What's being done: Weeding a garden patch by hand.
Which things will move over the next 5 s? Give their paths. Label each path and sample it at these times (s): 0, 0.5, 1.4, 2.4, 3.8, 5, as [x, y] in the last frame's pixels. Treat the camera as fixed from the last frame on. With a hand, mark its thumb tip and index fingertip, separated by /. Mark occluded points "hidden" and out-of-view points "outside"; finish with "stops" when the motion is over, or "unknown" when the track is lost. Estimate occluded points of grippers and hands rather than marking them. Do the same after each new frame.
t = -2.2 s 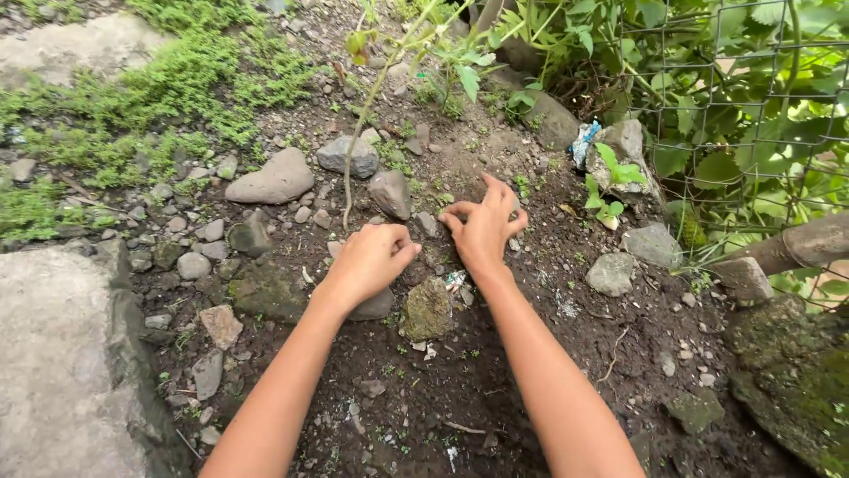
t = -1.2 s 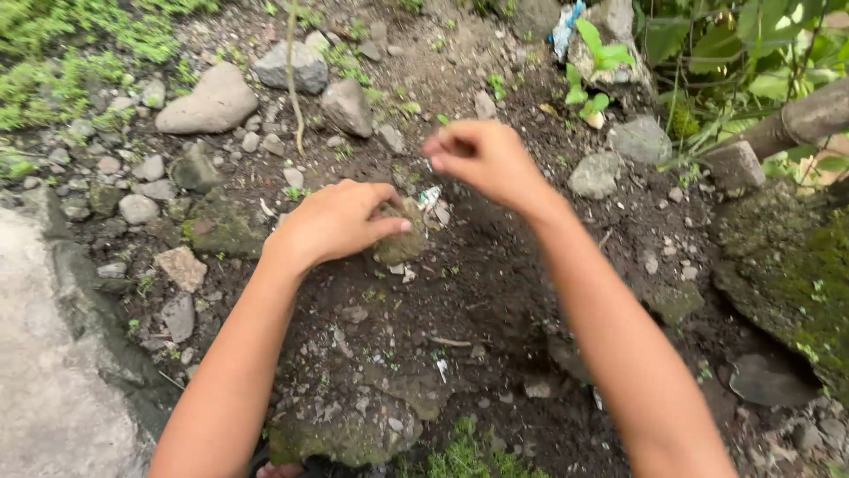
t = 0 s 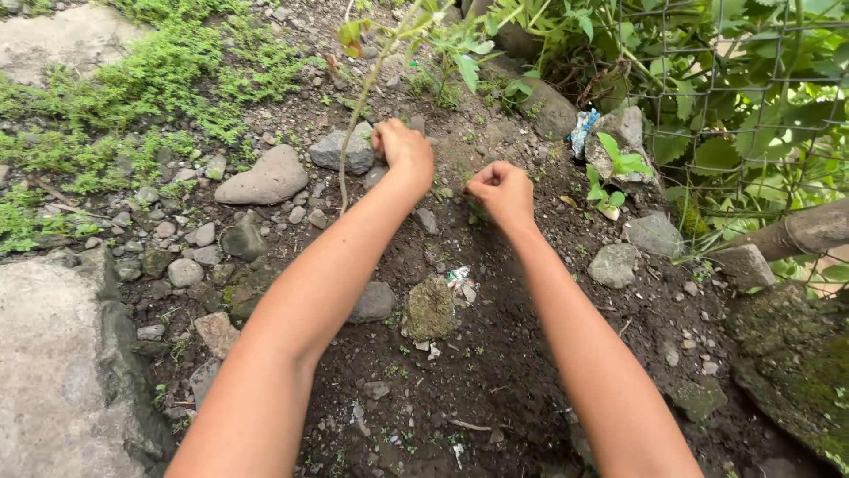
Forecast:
left hand: [412, 153]/[399, 149] [402, 131]/[400, 118] [490, 237]/[475, 227] [523, 180]/[512, 166] [552, 158]/[547, 156] [543, 272]/[552, 255]
right hand: [470, 184]/[475, 185] [477, 186]/[478, 186] [538, 275]/[543, 275] [538, 206]/[542, 203] [576, 231]/[575, 230] [581, 294]/[590, 292]

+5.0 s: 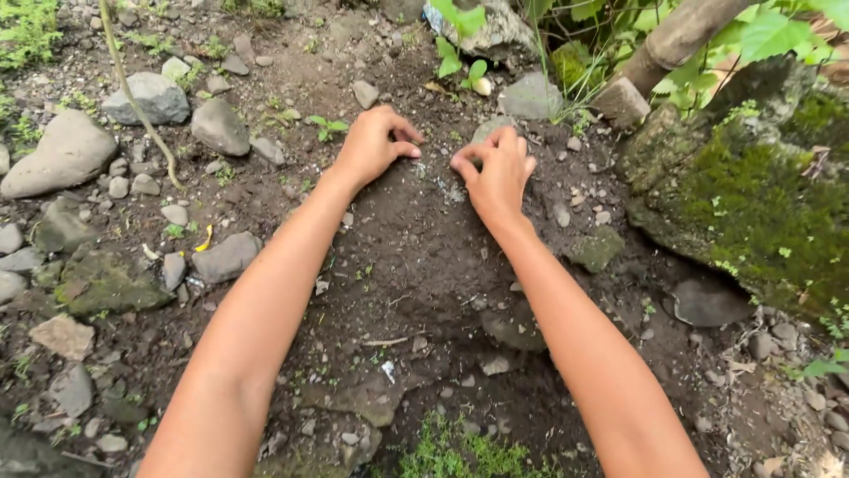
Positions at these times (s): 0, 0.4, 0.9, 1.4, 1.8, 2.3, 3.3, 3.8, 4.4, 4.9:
left hand: [416, 157]/[418, 136] [423, 134]/[420, 129] [432, 176]/[438, 152] [422, 145]/[418, 133] [427, 161]/[425, 158] [427, 81]/[423, 55] [408, 295]/[399, 256] [173, 329]/[163, 303] [150, 410]/[131, 395] [182, 404]/[188, 391]
right hand: [454, 167]/[462, 161] [491, 153]/[500, 149] [476, 200]/[473, 180] [450, 129]/[460, 126] [512, 315]/[489, 296] [431, 110]/[438, 92] [502, 239]/[490, 225] [373, 279]/[352, 265] [327, 350]/[313, 340] [311, 349]/[312, 329]

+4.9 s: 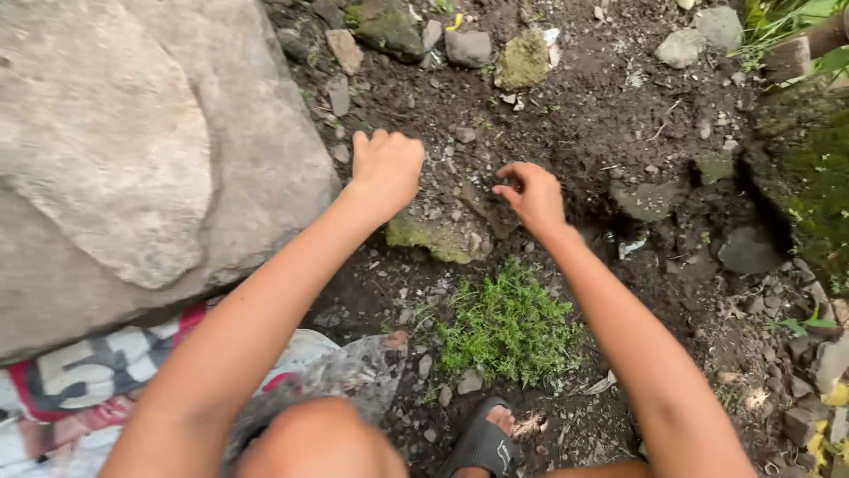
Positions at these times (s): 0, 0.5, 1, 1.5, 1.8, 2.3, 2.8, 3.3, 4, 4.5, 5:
left hand: [404, 172]/[407, 165] [428, 164]/[425, 151] [469, 146]/[462, 133] [475, 260]/[481, 243] [472, 194]/[477, 188] [509, 136]/[507, 116] [525, 120]/[517, 115] [484, 254]/[492, 236] [448, 181]/[447, 168] outside outside
right hand: [497, 190]/[506, 174] [496, 179]/[503, 175] [542, 279]/[534, 280] [519, 143]/[528, 133] [507, 133]/[518, 126] [544, 214]/[539, 214] [559, 261]/[551, 240] [534, 139]/[540, 129] [515, 59]/[526, 65] [558, 240]/[544, 224] [534, 142]/[531, 127]

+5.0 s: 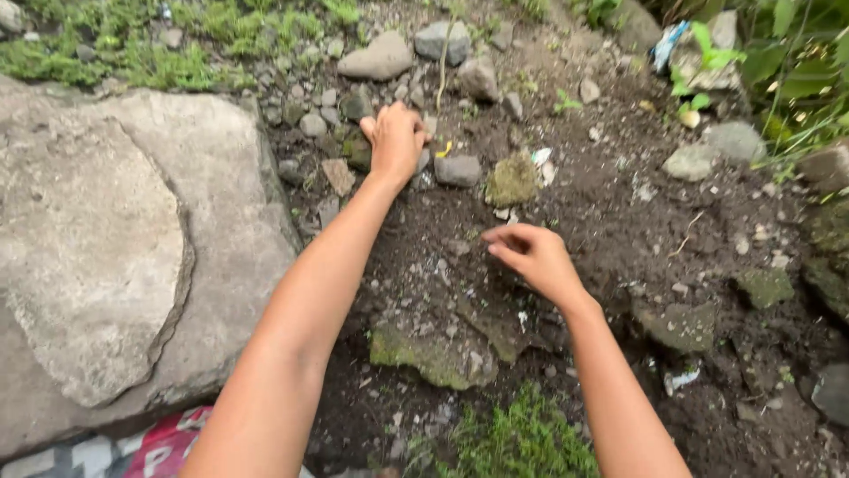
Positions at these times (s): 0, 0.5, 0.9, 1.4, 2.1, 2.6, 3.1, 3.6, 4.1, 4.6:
left hand: [425, 134]/[420, 132] [460, 340]/[468, 329] [442, 311]/[412, 289] [458, 346]/[451, 341] [434, 313]/[417, 306] [470, 294]/[450, 277] [466, 295]/[465, 291] [495, 426]/[480, 402] stops
right hand: [494, 252]/[490, 240] [499, 290]/[489, 277] [512, 323]/[511, 314] [511, 318]/[506, 310] [490, 304]/[491, 297] [552, 375]/[543, 368] [562, 344]/[560, 343] [531, 306]/[540, 297] [541, 306]/[545, 304] [538, 309]/[546, 304]

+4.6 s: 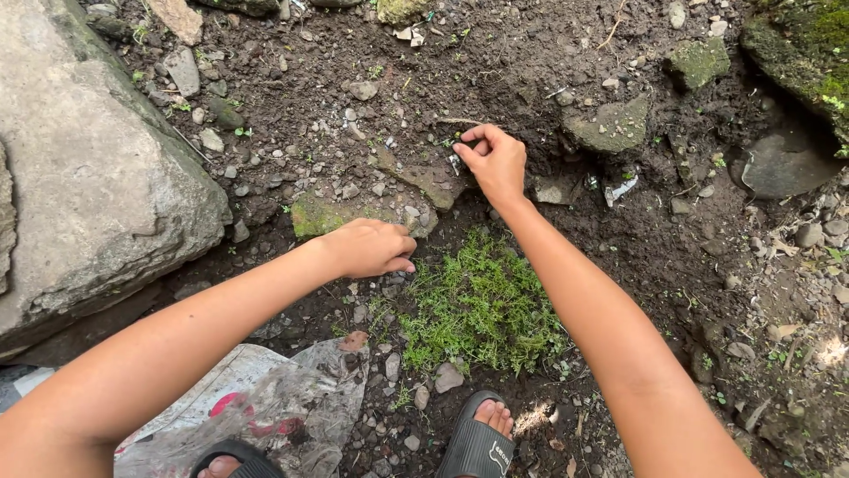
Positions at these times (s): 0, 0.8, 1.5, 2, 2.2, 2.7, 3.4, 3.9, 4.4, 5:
clump of green weeds: [480, 305] [480, 305] [480, 305] [480, 305] [480, 305] [479, 305] [470, 307] [437, 326] stops
left hand: [413, 271]/[401, 256] [453, 194]/[435, 183] [486, 197]/[474, 193] [452, 328]/[449, 305] [398, 349]/[380, 330] [294, 351]/[288, 341] [368, 346]/[355, 307] [385, 341]/[389, 306] [314, 214]/[286, 208] [122, 74]/[90, 44]
right hand: [459, 147]/[467, 140] [485, 245]/[480, 248] [528, 328]/[523, 323] [620, 387]/[599, 358] [573, 327]/[563, 283] [501, 341]/[473, 294] [478, 301]/[470, 269] [446, 321]/[436, 272] [394, 251]/[423, 243] [327, 180]/[322, 164]

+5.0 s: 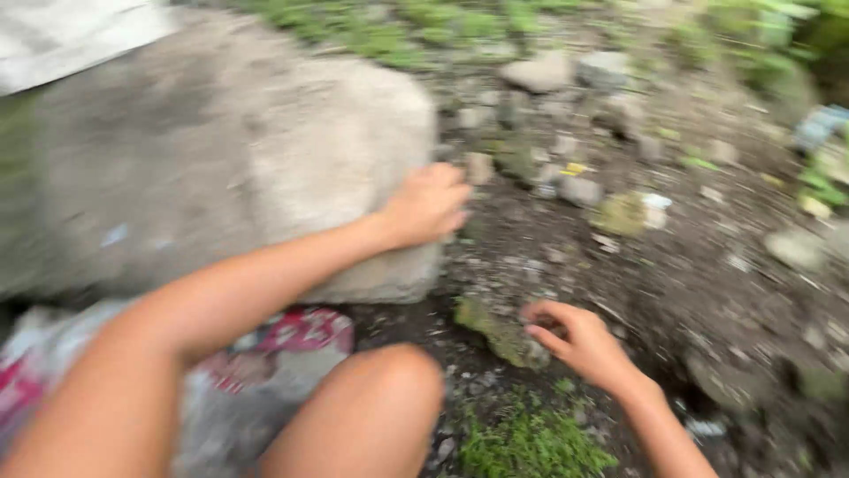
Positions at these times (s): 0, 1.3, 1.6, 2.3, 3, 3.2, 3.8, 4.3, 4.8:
small green weed sprig: hidden hidden hidden hidden hidden hidden [443, 75] [460, 67] [472, 53]
left hand: [460, 218]/[458, 199] [467, 162]/[460, 159] [471, 142]/[456, 135] [429, 99]/[430, 81] [407, 64]/[407, 48] [406, 67]/[406, 51] [417, 71]/[410, 52] [415, 68]/[409, 58] [429, 78]/[400, 55]
right hand: [527, 330]/[523, 315] [621, 428]/[626, 405] [604, 405]/[605, 375] [519, 132]/[527, 133] [455, 82]/[463, 78] [457, 80]/[464, 82] [429, 79]/[447, 75] [446, 69]/[448, 74] [463, 48]/[464, 53]

